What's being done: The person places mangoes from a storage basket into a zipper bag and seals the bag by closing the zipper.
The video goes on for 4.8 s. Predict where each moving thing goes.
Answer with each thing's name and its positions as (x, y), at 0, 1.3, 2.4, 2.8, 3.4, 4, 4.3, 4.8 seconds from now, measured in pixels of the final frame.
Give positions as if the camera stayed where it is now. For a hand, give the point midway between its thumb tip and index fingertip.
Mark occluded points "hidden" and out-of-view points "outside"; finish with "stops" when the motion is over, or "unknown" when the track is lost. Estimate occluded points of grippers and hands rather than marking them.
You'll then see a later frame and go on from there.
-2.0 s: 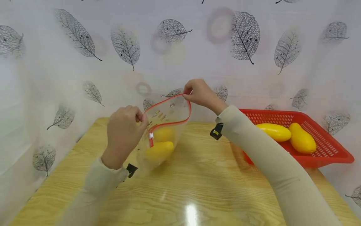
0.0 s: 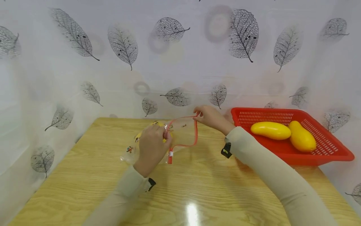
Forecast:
right hand: (194, 117) (248, 102) (265, 110) (267, 115) (267, 119) (268, 124) (268, 126) (268, 128)

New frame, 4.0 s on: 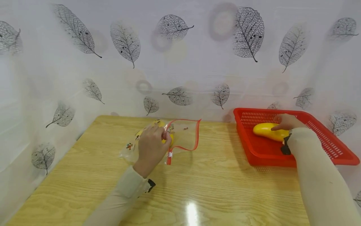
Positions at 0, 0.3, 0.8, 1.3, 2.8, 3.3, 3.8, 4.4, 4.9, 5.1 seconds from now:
yellow mango: (272, 131) (272, 131) (272, 132) (271, 132) (267, 134) stops
right hand: (272, 125) (271, 127) (272, 129) (270, 130) (271, 131) (270, 130) stops

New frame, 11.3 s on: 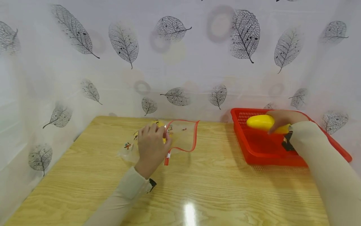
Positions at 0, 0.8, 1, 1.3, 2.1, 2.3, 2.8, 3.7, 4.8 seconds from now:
yellow mango: (266, 124) (268, 118) (268, 117) (268, 114) (261, 109) (258, 109) (253, 109) (244, 108) (236, 108)
right hand: (266, 125) (268, 119) (267, 118) (267, 116) (260, 111) (257, 110) (251, 111) (242, 110) (235, 110)

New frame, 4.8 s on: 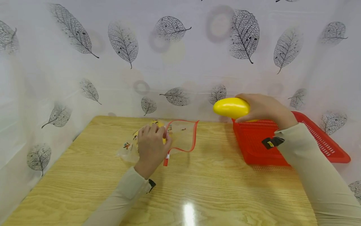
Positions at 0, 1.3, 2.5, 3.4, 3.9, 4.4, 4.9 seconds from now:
yellow mango: (236, 109) (229, 109) (221, 110) (212, 112) (206, 115) (202, 118) (199, 121)
right hand: (235, 111) (228, 111) (221, 112) (213, 114) (208, 117) (204, 120) (202, 123)

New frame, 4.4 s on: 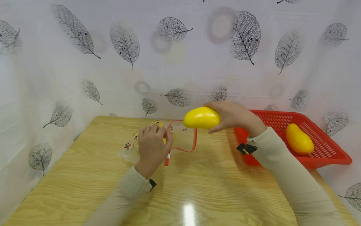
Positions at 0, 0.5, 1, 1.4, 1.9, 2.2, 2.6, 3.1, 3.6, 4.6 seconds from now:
yellow mango: (204, 119) (200, 121) (199, 125) (199, 128) (196, 132) (193, 134) (190, 135) (187, 136) (185, 138) (184, 141)
right hand: (206, 121) (203, 124) (202, 127) (202, 130) (200, 133) (197, 134) (194, 135) (191, 135) (189, 138) (188, 141)

